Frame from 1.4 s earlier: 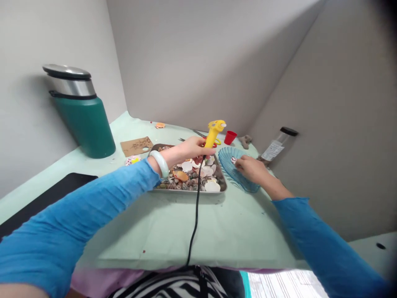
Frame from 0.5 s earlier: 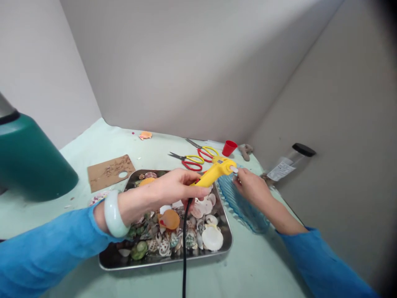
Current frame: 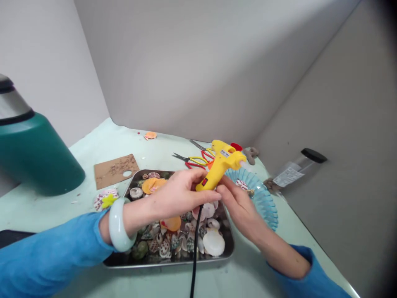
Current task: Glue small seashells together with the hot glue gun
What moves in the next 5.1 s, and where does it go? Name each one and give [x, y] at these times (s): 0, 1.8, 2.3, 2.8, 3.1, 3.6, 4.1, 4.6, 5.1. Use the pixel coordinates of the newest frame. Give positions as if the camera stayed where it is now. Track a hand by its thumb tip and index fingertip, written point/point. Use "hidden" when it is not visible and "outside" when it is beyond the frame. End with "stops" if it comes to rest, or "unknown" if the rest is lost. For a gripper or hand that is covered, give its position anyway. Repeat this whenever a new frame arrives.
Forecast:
yellow hot glue gun: [221, 163] [145, 180] [175, 190] [205, 199] [223, 205] [223, 208] [216, 216] [216, 222] [192, 221]
left hand: [222, 195]/[215, 190] outside unknown
right hand: [221, 184]/[210, 181] [140, 195]/[134, 200] unknown

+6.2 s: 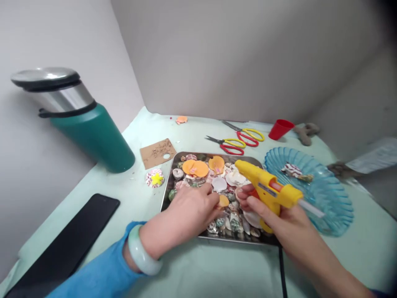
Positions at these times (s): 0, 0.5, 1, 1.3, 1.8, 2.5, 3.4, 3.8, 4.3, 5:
yellow hot glue gun: [268, 189] [275, 179] [270, 176] [274, 175] [270, 174] [266, 174] [270, 176] stops
left hand: [223, 208]/[211, 208] [220, 208]/[214, 206] [233, 196]/[230, 188] [231, 196]/[229, 188] [225, 189]/[223, 183] [234, 180]/[233, 182] [242, 183]/[236, 180] [248, 187]/[237, 184] [258, 197]/[239, 188] [272, 220]/[262, 202]
right hand: [250, 198]/[243, 189] [257, 184]/[247, 180] [257, 184]/[244, 179] [260, 182]/[247, 177] [255, 181]/[246, 176] [251, 188]/[248, 178] [251, 191]/[249, 180] [254, 190]/[247, 182] [256, 188]/[246, 187] [263, 188]/[243, 178]

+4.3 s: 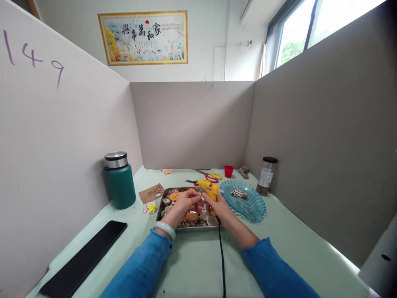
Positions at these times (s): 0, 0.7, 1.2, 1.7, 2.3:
yellow hot glue gun: [210, 190] [209, 188] [208, 189] [202, 192] [202, 195]
left hand: [204, 196]/[199, 198] [213, 208]/[210, 203] [212, 209]/[211, 202] [208, 200]/[205, 199] [200, 204]/[198, 200]
right hand: [203, 193]/[203, 198] [205, 192]/[201, 193] [204, 193]/[201, 193] [205, 195]/[200, 193] [210, 203]/[204, 203]

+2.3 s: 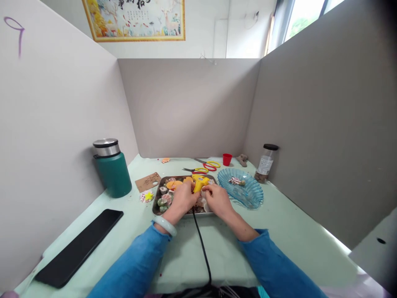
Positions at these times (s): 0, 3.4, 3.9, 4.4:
yellow hot glue gun: [199, 183] [204, 191] [204, 192] [202, 194]

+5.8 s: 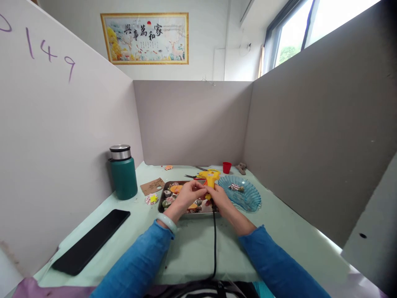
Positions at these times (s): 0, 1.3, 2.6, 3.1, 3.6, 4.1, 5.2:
round white shell: hidden [192, 199] [192, 199] [192, 199] [200, 193] [202, 199] [203, 197]
left hand: [209, 192]/[204, 190] [183, 196]/[184, 197] [184, 196]/[190, 192] [182, 201]/[184, 199] [196, 193]/[197, 190] [203, 194]/[200, 191] [204, 194]/[200, 193]

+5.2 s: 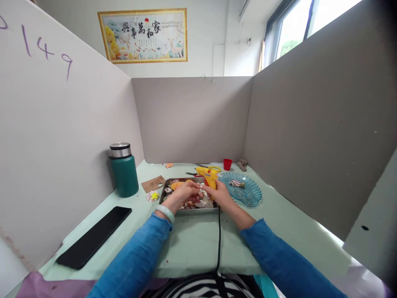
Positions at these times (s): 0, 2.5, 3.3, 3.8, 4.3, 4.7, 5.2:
left hand: [204, 190]/[200, 189] [233, 195]/[235, 195] [178, 186]/[180, 183] [178, 185]/[182, 183] [172, 193]/[176, 194] [173, 195]/[176, 194] [175, 197]/[176, 195]

